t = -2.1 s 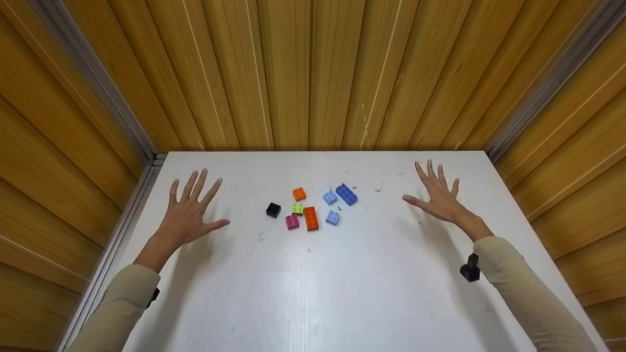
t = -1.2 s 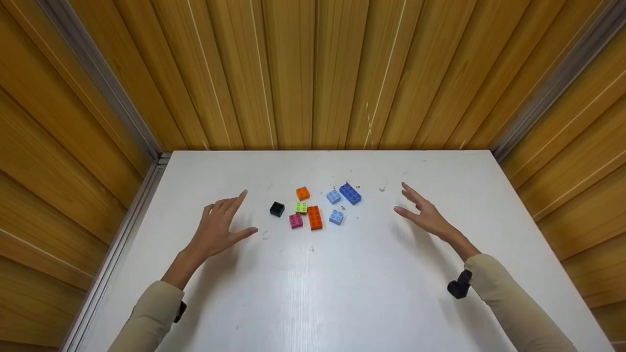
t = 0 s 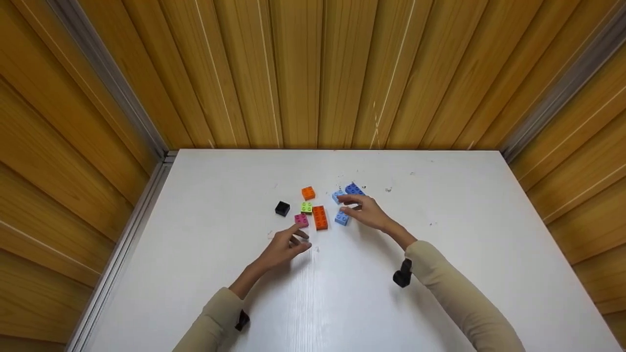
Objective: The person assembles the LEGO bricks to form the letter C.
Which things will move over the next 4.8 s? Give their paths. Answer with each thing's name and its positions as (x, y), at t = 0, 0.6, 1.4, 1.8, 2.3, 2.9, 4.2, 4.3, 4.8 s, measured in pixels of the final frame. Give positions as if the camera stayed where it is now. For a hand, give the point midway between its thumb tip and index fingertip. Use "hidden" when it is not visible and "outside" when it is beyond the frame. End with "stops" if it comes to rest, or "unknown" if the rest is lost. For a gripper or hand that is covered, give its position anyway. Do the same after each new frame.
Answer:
long red-orange LEGO brick: (320, 217) (320, 218) (321, 236) (321, 242) (322, 247) stops
small light blue LEGO brick: (341, 218) (341, 218) (341, 218) (341, 218) (341, 218) (341, 218) (346, 231) (347, 232) (342, 238)
left hand: (315, 238) (322, 235) (319, 249) stops
right hand: (345, 208) (327, 213) (330, 233) (338, 243) (340, 249) (340, 250) (349, 234) (350, 235) (347, 241)

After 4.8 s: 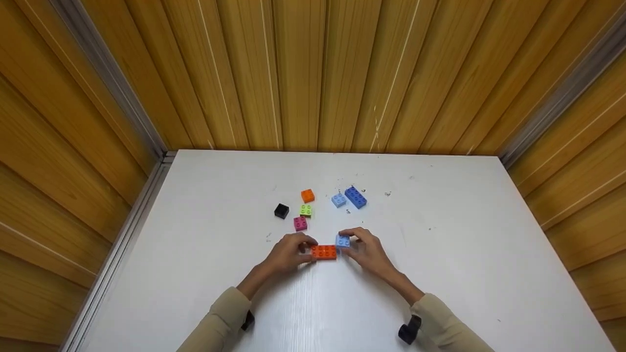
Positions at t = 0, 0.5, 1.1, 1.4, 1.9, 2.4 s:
left hand: (322, 255) (322, 255) (322, 256) (322, 255) (305, 229) (306, 228)
right hand: (346, 245) (340, 254) stops

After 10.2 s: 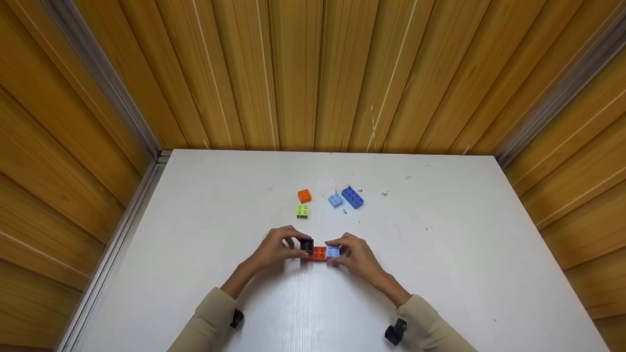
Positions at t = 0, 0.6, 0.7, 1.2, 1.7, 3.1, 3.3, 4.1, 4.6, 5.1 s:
lime green LEGO brick: (302, 211) (302, 211) (302, 211) (302, 211) (302, 211) (302, 211) (302, 211) (303, 216) (300, 222) (304, 228)
left hand: (315, 250) (314, 251) (314, 252) (316, 252) (315, 252) (302, 218) (305, 215) (308, 219) (308, 226) (311, 232)

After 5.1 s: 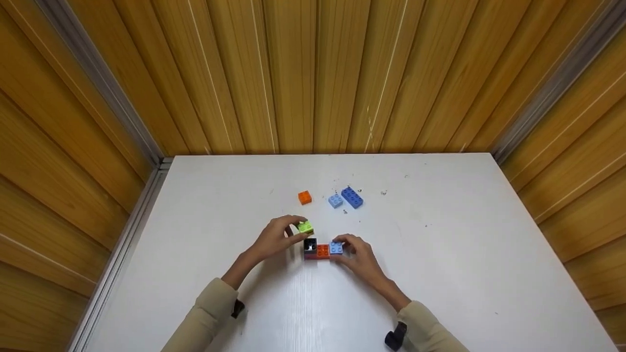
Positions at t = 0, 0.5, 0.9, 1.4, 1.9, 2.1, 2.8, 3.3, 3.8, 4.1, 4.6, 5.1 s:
lime green LEGO brick: (305, 228) (305, 243) stops
left hand: (312, 232) (313, 248) (315, 246) (316, 245) (317, 244) (317, 245) (316, 246) (318, 247) (319, 248) (314, 241) (299, 207) (310, 201)

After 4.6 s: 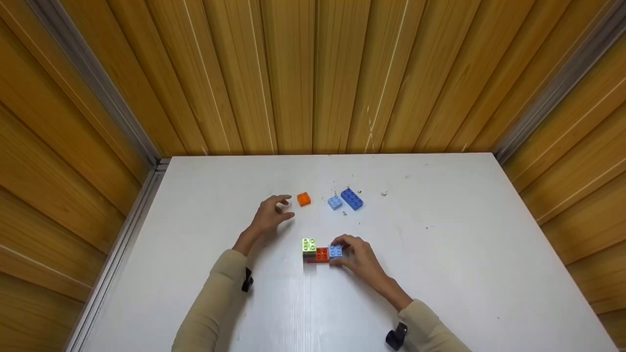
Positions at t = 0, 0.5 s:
left hand: (298, 209) (310, 203)

